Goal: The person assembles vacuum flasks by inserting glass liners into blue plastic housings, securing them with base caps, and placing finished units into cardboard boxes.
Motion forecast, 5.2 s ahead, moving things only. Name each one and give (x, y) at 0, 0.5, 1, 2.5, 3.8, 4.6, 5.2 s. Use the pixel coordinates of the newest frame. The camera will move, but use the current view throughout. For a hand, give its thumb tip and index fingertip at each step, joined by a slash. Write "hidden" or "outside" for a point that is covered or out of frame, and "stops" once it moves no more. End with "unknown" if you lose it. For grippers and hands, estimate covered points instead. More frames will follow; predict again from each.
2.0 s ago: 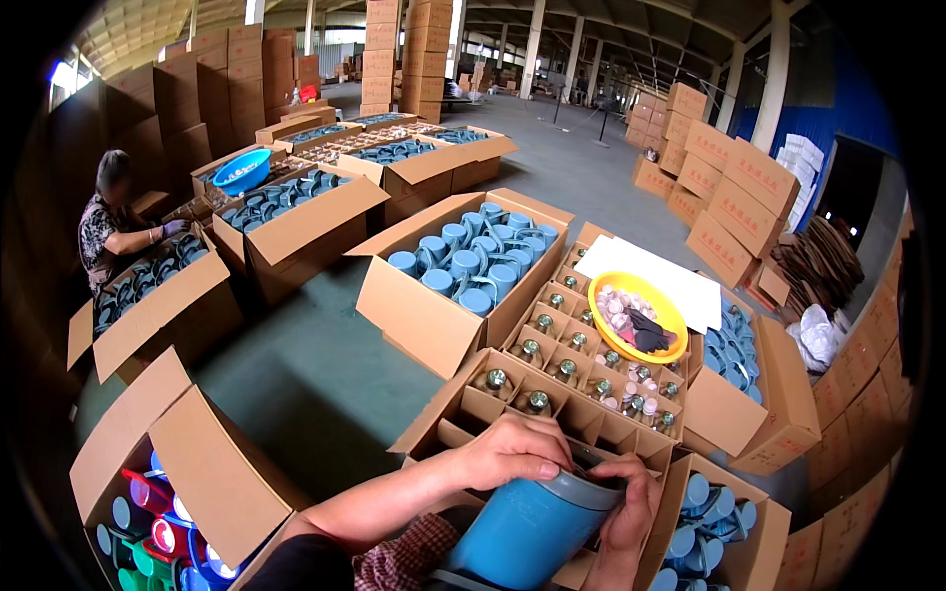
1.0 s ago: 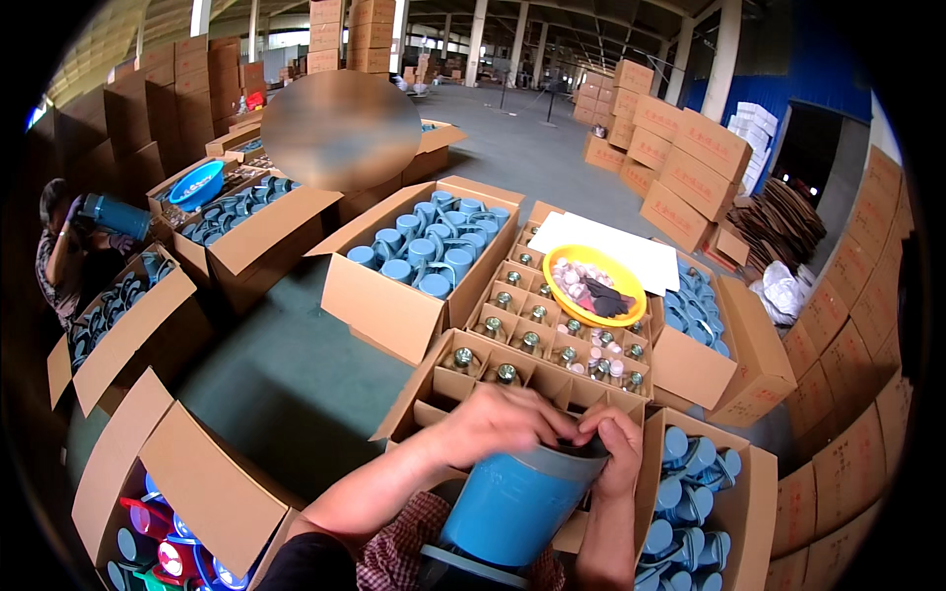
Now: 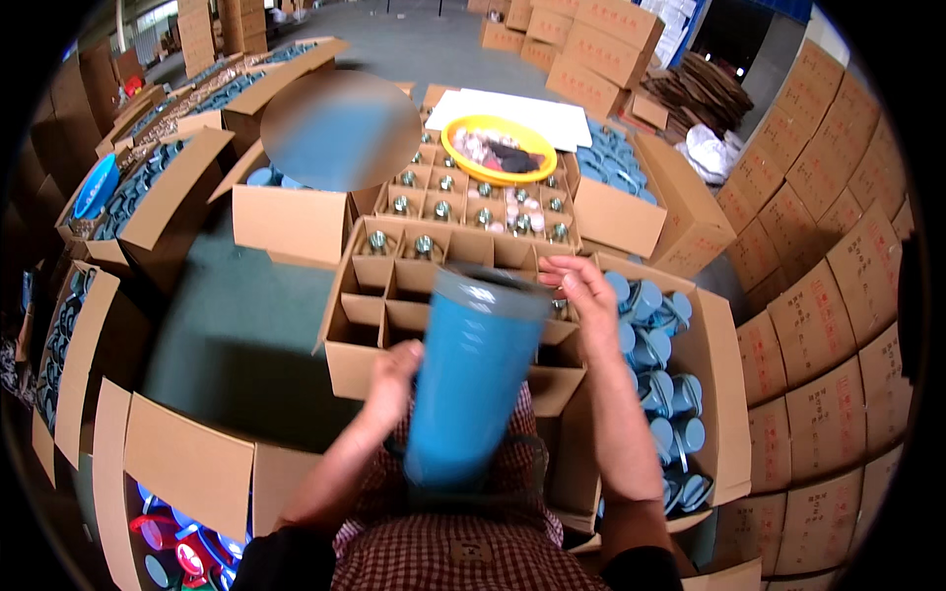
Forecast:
blue vacuum flask housing: (467, 392) (427, 405) (505, 371) (685, 365) hidden hidden hidden
blue vacuum flask housing: hidden hidden hidden hidden (715, 306) (474, 394) (426, 379)
grey base cap: (494, 288) (372, 293) (518, 231) hidden hidden hidden hidden
grey base cap: hidden hidden hidden hidden (689, 244) (520, 311) (444, 266)
left hand: (416, 345)/(434, 355) (378, 399)/(391, 383) (483, 362)/(503, 366) (603, 403)/(608, 403) (594, 365)/(599, 376) (458, 349)/(472, 360) (376, 275)/(413, 254)
right hand: (563, 277)/(550, 263) (533, 486)/(529, 468) (565, 465)/(559, 407) (697, 384)/(696, 382) (765, 323)/(769, 319) (575, 313)/(580, 281) (494, 218)/(453, 210)

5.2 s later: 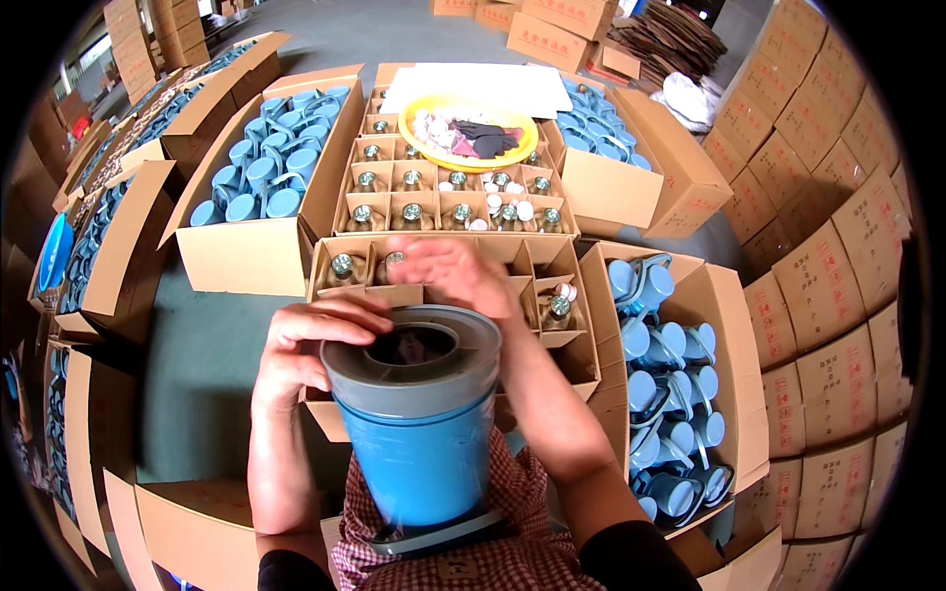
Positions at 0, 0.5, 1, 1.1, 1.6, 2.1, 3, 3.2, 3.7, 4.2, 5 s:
blue vacuum flask housing: (420, 443) (407, 444) (433, 406) (433, 406) (433, 406) (433, 406) (433, 406) (433, 406) (472, 427) (474, 424) (474, 454)
grey base cap: (412, 352) (397, 320) (386, 275) (369, 244) (397, 278) (422, 243) (329, 217) (293, 257) (344, 228) (354, 227) (490, 353)
silver glass liner: hidden (500, 310) (506, 310) (501, 310) (508, 298) (499, 299) (438, 190) (449, 203) (471, 350) (471, 353) hidden
left hand: (324, 390)/(367, 339) (408, 385)/(389, 318) (414, 303)/(385, 282) (400, 267)/(368, 247) (414, 321)/(431, 283) (412, 236)/(394, 230) (370, 203)/(405, 186) (354, 197)/(404, 184) (309, 238)/(352, 217) (320, 252)/(309, 222) (468, 459)/(483, 364)
right hand: (471, 257)/(412, 248) (487, 323)/(499, 313) (492, 326)/(495, 317) (497, 318)/(502, 311) (492, 305)/(500, 297) (489, 315)/(488, 303) (477, 333)/(419, 230) (600, 129)/(571, 86) (495, 358)/(468, 328) (489, 355)/(482, 336) (611, 405)/(541, 342)

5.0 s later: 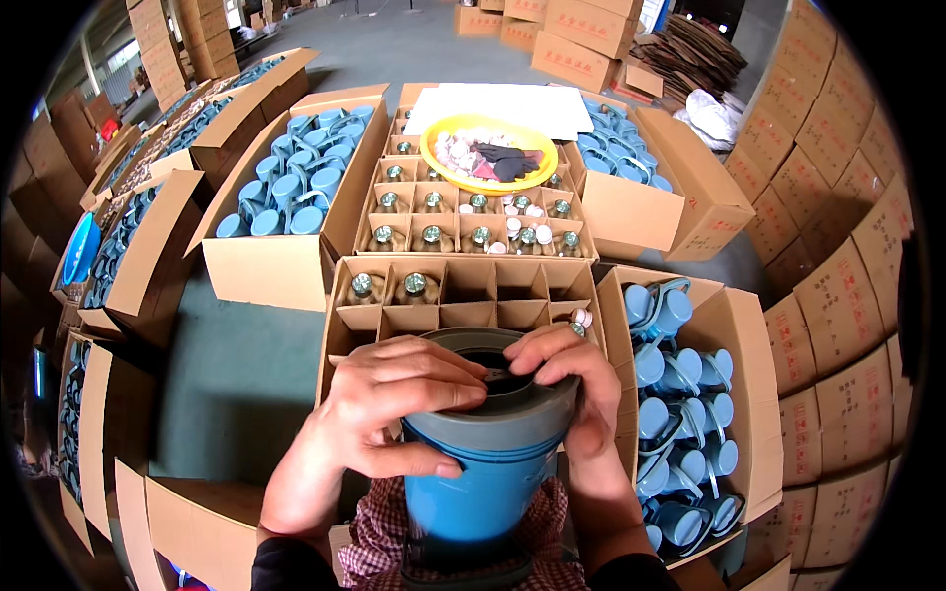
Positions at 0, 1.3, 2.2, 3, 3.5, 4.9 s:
blue vacuum flask housing: (476, 473) (454, 447) (454, 446) (500, 475) (475, 440) (731, 341)
grey base cap: (485, 378) (453, 368) (444, 367) (536, 425) (467, 349) hidden
left hand: (458, 477)/(476, 388) (424, 395)/(432, 376) (402, 381)/(414, 373) (487, 409)/(508, 416) (399, 429)/(423, 442) (590, 455)/(598, 442)
right hand: (598, 434)/(539, 369) (555, 302)/(502, 317) (539, 355)/(472, 334) (534, 430)/(552, 393) (548, 456)/(546, 405) (765, 347)/(771, 349)

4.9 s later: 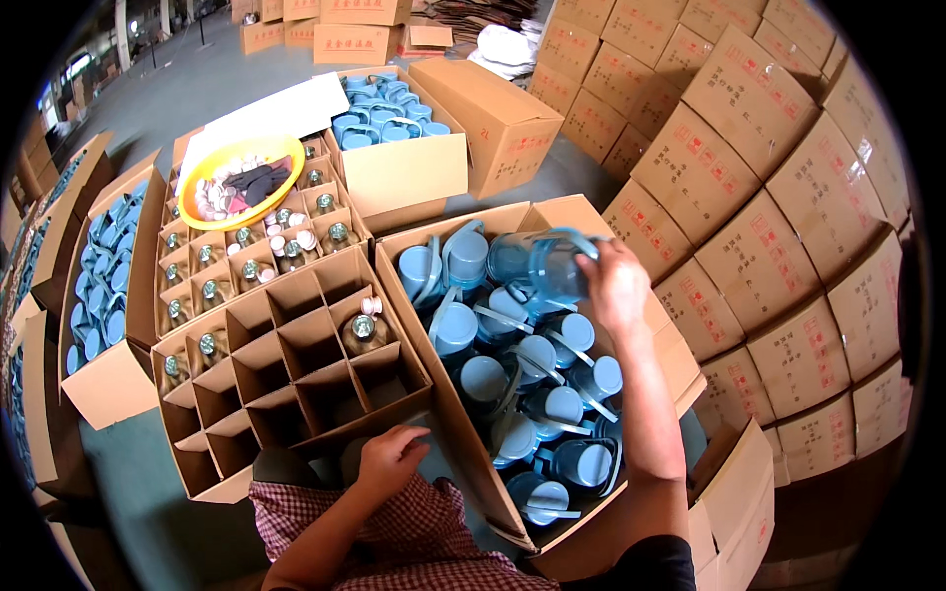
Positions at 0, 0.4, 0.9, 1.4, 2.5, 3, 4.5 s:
blue vacuum flask housing: (544, 264) (526, 261) (516, 247) stops
blue vacuum flask housing: hidden hidden (499, 318) (521, 290) (279, 473) (270, 455) (238, 498)
grey base cap: hidden hidden hidden hidden (233, 346) (189, 353) (201, 421)
grey-blue flask cup lid: hidden hidden hidden hidden (385, 583) (402, 569) outside
left hand: (425, 448)/(426, 432) (430, 455)/(429, 442) (425, 453)/(422, 441) (423, 454)/(420, 444) (249, 441)/(270, 425) (250, 445)/(267, 427) (174, 429)/(170, 396)
right hand: (582, 258)/(595, 256) (541, 242)/(551, 237) (507, 317)/(514, 306) (554, 264)/(566, 272) outside/(358, 573) (407, 542)/(384, 527) (182, 411)/(190, 426)

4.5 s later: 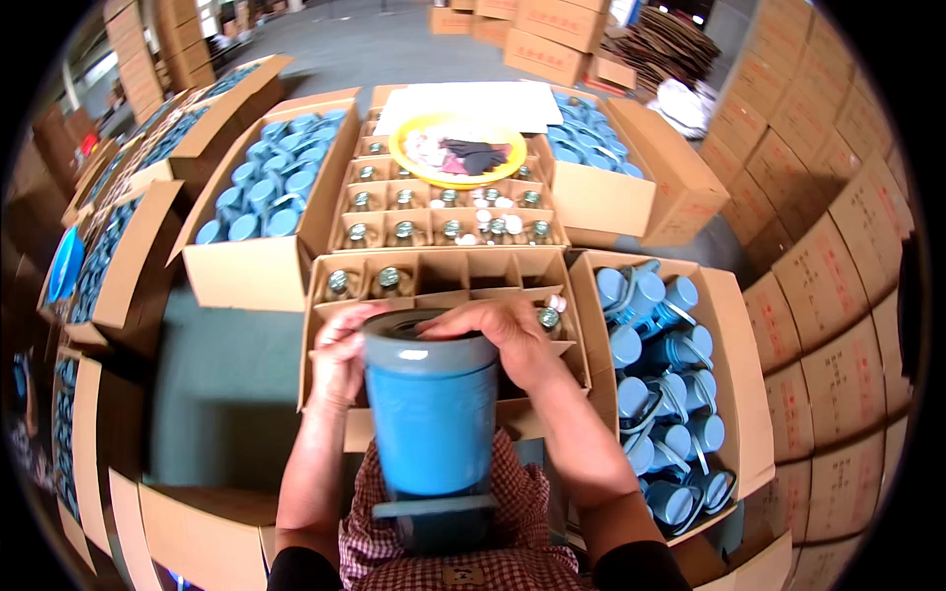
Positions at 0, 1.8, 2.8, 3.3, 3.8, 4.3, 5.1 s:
blue vacuum flask housing: (432, 421) (444, 360) (442, 406) (442, 406) (442, 406) (442, 406) (458, 439)
grey base cap: (429, 337) (453, 290) (397, 246) (313, 249) (333, 271) (383, 234) (462, 333)
silver glass liner: (547, 319) (551, 311) (547, 283) (436, 223) (469, 343) (465, 344) hidden
left hand: (363, 336)/(367, 305) (472, 298)/(465, 279) (349, 229)/(374, 228) (376, 193)/(420, 187) (368, 269)/(415, 268) (336, 242)/(331, 228) (425, 427)/(440, 334)
right hand: (484, 314)/(437, 335) (542, 317)/(546, 308) (561, 274)/(557, 224) (520, 266)/(495, 147) (515, 338)/(472, 293) (454, 323)/(464, 319) (567, 360)/(532, 329)

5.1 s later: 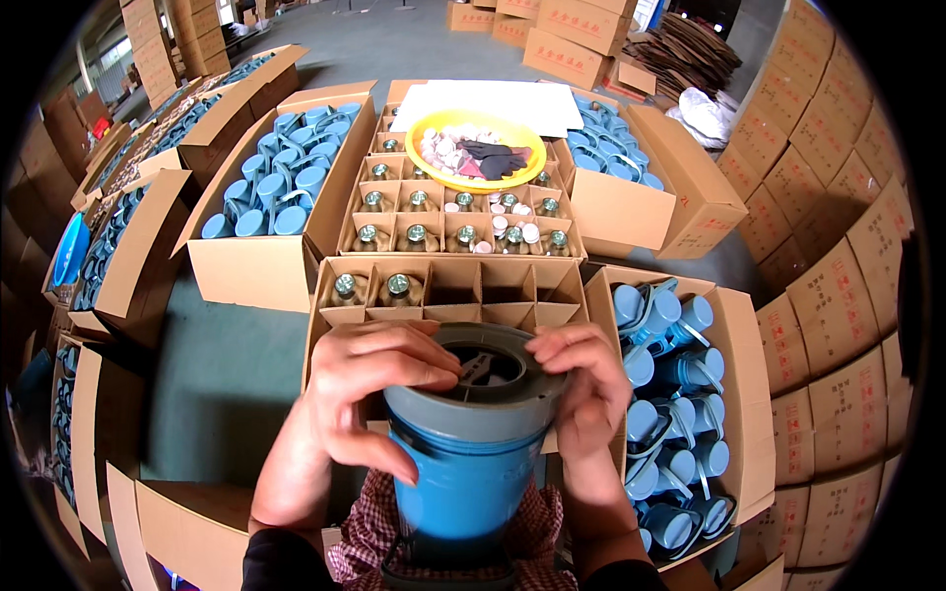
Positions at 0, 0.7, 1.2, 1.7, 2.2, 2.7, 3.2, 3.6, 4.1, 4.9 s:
blue vacuum flask housing: (464, 473) (469, 466) (469, 458) (469, 453) (480, 468) (482, 470) (480, 561) (510, 502) (456, 447) (718, 397)
grey base cap: (477, 374) (507, 377) (492, 373) (479, 363) (514, 371) (497, 397) (526, 541) (583, 448) (423, 328) hidden
grey-blue flask cup lid: hidden hidden hidden hidden hidden hidden hidden hidden (508, 561) (745, 426)
left hand: (431, 475)/(452, 374) (537, 406)/(525, 368) (480, 404)/(468, 384) (442, 386)/(443, 374) (553, 398)/(523, 364) (421, 333)/(459, 326) (490, 402)/(522, 409) (444, 462)/(460, 467) (401, 439)/(417, 429) (559, 448)/(567, 431)
right hand: (590, 414)/(552, 367) (591, 306)/(532, 273) (604, 335)/(516, 285) (608, 348)/(528, 294) (601, 310)/(504, 279) (609, 415)/(524, 398) (523, 540)/(536, 509) (589, 429)/(593, 424) outside/(522, 587) (765, 413)/(759, 428)

